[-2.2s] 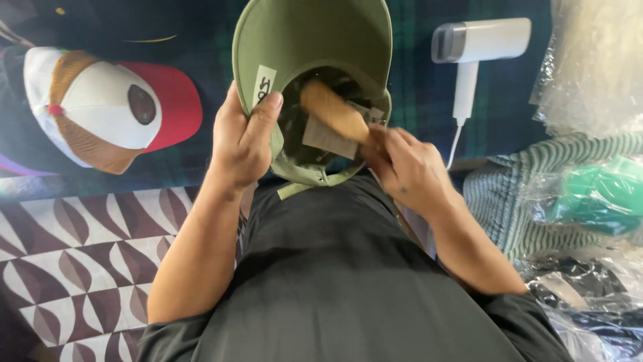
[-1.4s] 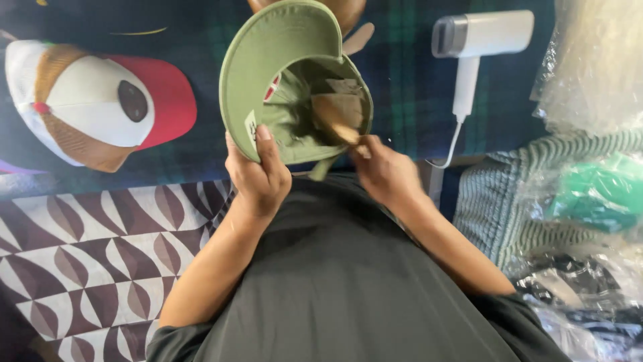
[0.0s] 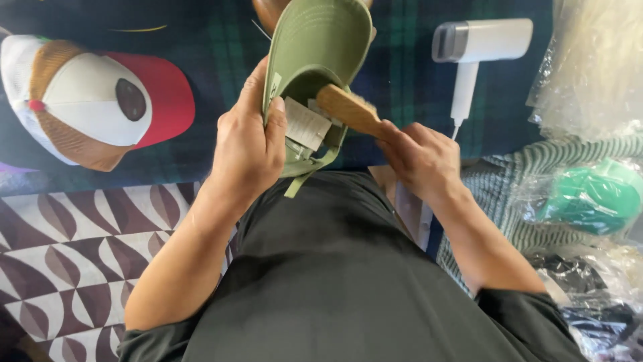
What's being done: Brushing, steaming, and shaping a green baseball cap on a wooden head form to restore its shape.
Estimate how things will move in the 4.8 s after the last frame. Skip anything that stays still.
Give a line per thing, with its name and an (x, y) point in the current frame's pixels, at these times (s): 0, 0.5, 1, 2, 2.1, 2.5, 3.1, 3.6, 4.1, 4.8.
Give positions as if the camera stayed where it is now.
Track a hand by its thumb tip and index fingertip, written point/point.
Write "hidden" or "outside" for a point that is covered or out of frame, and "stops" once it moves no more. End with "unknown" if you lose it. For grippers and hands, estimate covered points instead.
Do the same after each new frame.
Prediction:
green baseball cap: (313, 85) (317, 81) (318, 82) (291, 81) (280, 70) (309, 91) (314, 107) (307, 105) (307, 107) (348, 124)
wooden bristle brush: (358, 115) (361, 140) (329, 161) (318, 147) (360, 119) (334, 102) (338, 112) (299, 134) (299, 146) (350, 126)
left hand: (276, 101)/(271, 56) (278, 116)/(265, 66) (275, 127)/(260, 86) (267, 115)/(244, 96) (252, 109)/(226, 93) (265, 106)/(252, 71) (265, 112)/(258, 78) (290, 156)/(293, 156) (275, 151)/(251, 140) (321, 171)/(313, 151)
right hand: (383, 139)/(382, 125) (390, 167)/(389, 148) (362, 183)/(355, 163) (346, 166)/(339, 152) (380, 148)/(383, 134) (359, 124)/(349, 110) (368, 137)/(361, 117) (311, 159)/(305, 150) (318, 178)/(309, 168) (350, 143)/(352, 123)

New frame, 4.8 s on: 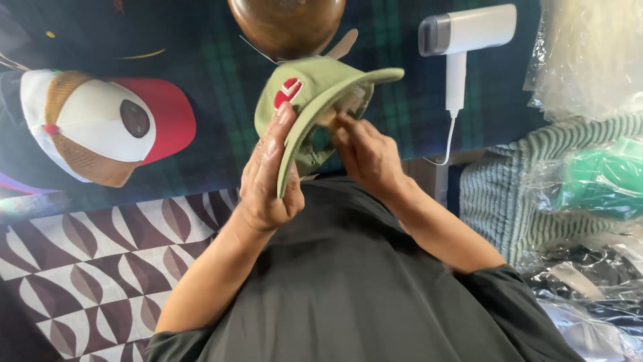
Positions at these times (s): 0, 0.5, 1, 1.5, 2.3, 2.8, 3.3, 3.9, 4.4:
green baseball cap: (313, 109) (279, 92) (313, 141) (311, 113) (277, 110) (295, 142) (272, 154) (256, 159) (254, 151)
wooden bristle brush: (334, 121) (313, 157) (438, 47) (459, 114) (288, 144) (347, 122) (330, 147) (374, 86) (327, 138)
left hand: (294, 157)/(280, 136) (246, 136)/(218, 112) (297, 111)/(324, 95) (273, 196)/(273, 186) (258, 160)/(229, 131) (253, 160)/(251, 137) (227, 133)/(236, 104) (221, 117)/(243, 104) (187, 119)/(216, 109)
right hand: (335, 137)/(335, 118) (340, 171)/(340, 163) (394, 100)/(443, 98) (383, 169)/(415, 166) (307, 168)/(305, 163) (359, 141)/(361, 126) (366, 160)/(349, 152) (401, 104)/(403, 81) (356, 143)/(343, 125)

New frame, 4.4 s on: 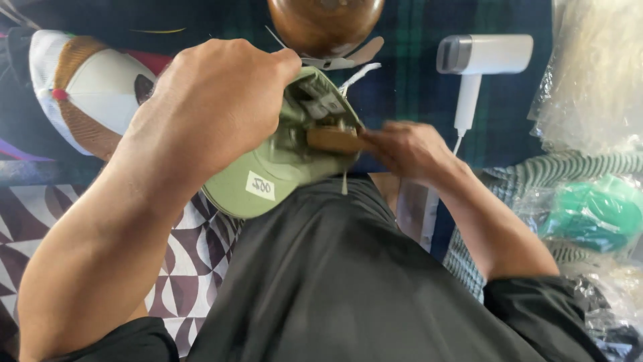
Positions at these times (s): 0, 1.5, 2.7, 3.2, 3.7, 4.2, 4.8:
green baseball cap: (286, 146) (314, 138) (352, 154) (387, 153) (319, 138) (289, 128) (350, 108)
wooden bristle brush: (344, 141) (341, 139) (436, 107) (499, 108) (442, 111) (411, 111) (404, 104)
left hand: (225, 105)/(253, 98) (283, 108)/(287, 81) (358, 244)/(360, 205) (316, 109)/(364, 129) (251, 135)/(263, 111) (223, 131)/(231, 94) (375, 190)/(375, 171)
right hand: (372, 149)/(362, 130) (356, 168)/(356, 167) (378, 150)/(383, 129) (439, 172)/(442, 142) (407, 133)/(414, 121) (390, 129)/(415, 123) (375, 199)/(413, 96)

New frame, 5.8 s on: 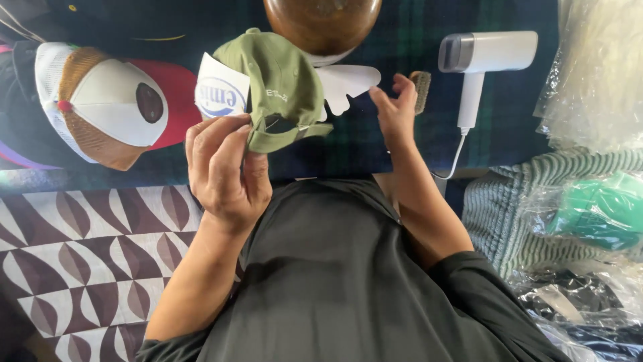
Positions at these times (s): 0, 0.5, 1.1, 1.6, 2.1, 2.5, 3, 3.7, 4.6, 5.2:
green baseball cap: (273, 90) (326, 116) (330, 112) (315, 112) (320, 109) (316, 110) stops
white notched cap insert: (340, 83) (418, 99) (395, 193) (326, 133) (315, 113) (295, 100) (290, 96) (307, 85) (297, 90) (288, 94)
left hand: (263, 142)/(252, 127) (277, 102)/(281, 93) (299, 76)/(291, 71) (286, 77)/(281, 80) (283, 97)/(278, 91) (259, 116)/(259, 102) (271, 125)/(271, 111) (262, 100)/(275, 93) (273, 96)/(282, 92) (265, 115)/(266, 105)
right hand: (376, 87)/(397, 77) (464, 103)/(484, 80) (394, 143)/(385, 134) (342, 114)/(353, 81) (361, 123)/(358, 114) (353, 94)/(356, 95) (341, 92)/(335, 84) (352, 89)/(347, 93) (317, 96)/(308, 76) (298, 86)/(314, 87)

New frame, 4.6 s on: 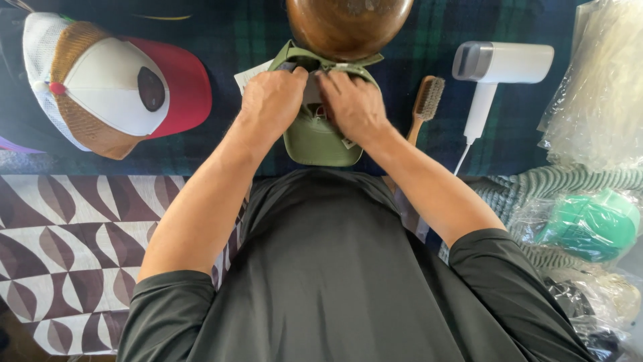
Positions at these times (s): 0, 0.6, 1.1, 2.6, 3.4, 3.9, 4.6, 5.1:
green baseball cap: (323, 106) (323, 109) (332, 114) stops
white notched cap insert: (312, 90) (300, 93) (300, 100) (313, 96) (313, 108) (315, 112) (308, 113) (323, 110)
left hand: (282, 91)/(291, 87) (272, 110)/(273, 98) (282, 120)/(284, 120) (288, 122)/(296, 122) (299, 135)/(305, 138) (308, 138)/(314, 139) (299, 136)/(306, 140) (290, 133)/(289, 141)
right hand: (327, 94)/(320, 72) (307, 80)/(324, 83) (306, 91)/(328, 93) (319, 87)/(336, 89) (321, 99)/(333, 96) (299, 100)/(313, 103) (311, 112)/(325, 107) (321, 101)/(348, 108)

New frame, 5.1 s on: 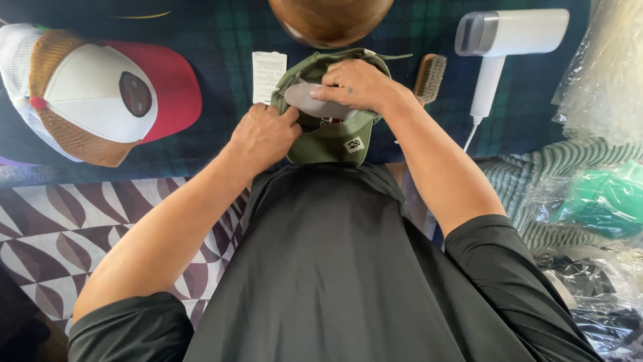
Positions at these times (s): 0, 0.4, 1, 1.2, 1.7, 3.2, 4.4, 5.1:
white notched cap insert: (315, 102) (316, 106) (311, 109) (315, 118) (315, 93) (320, 101) stops
left hand: (284, 128)/(283, 137) (285, 112)/(285, 130) (265, 75)/(268, 76) (270, 84)/(271, 82) (257, 84)/(258, 81) (304, 120)/(302, 124) (307, 122)/(300, 118) (294, 80)/(299, 71)
right hand: (312, 93)/(341, 98) (298, 92)/(321, 101) (297, 99)/(320, 104) (295, 104)/(313, 104) (360, 96)/(344, 88) (340, 120)/(346, 121) (347, 114)/(351, 117) (357, 88)/(344, 87)

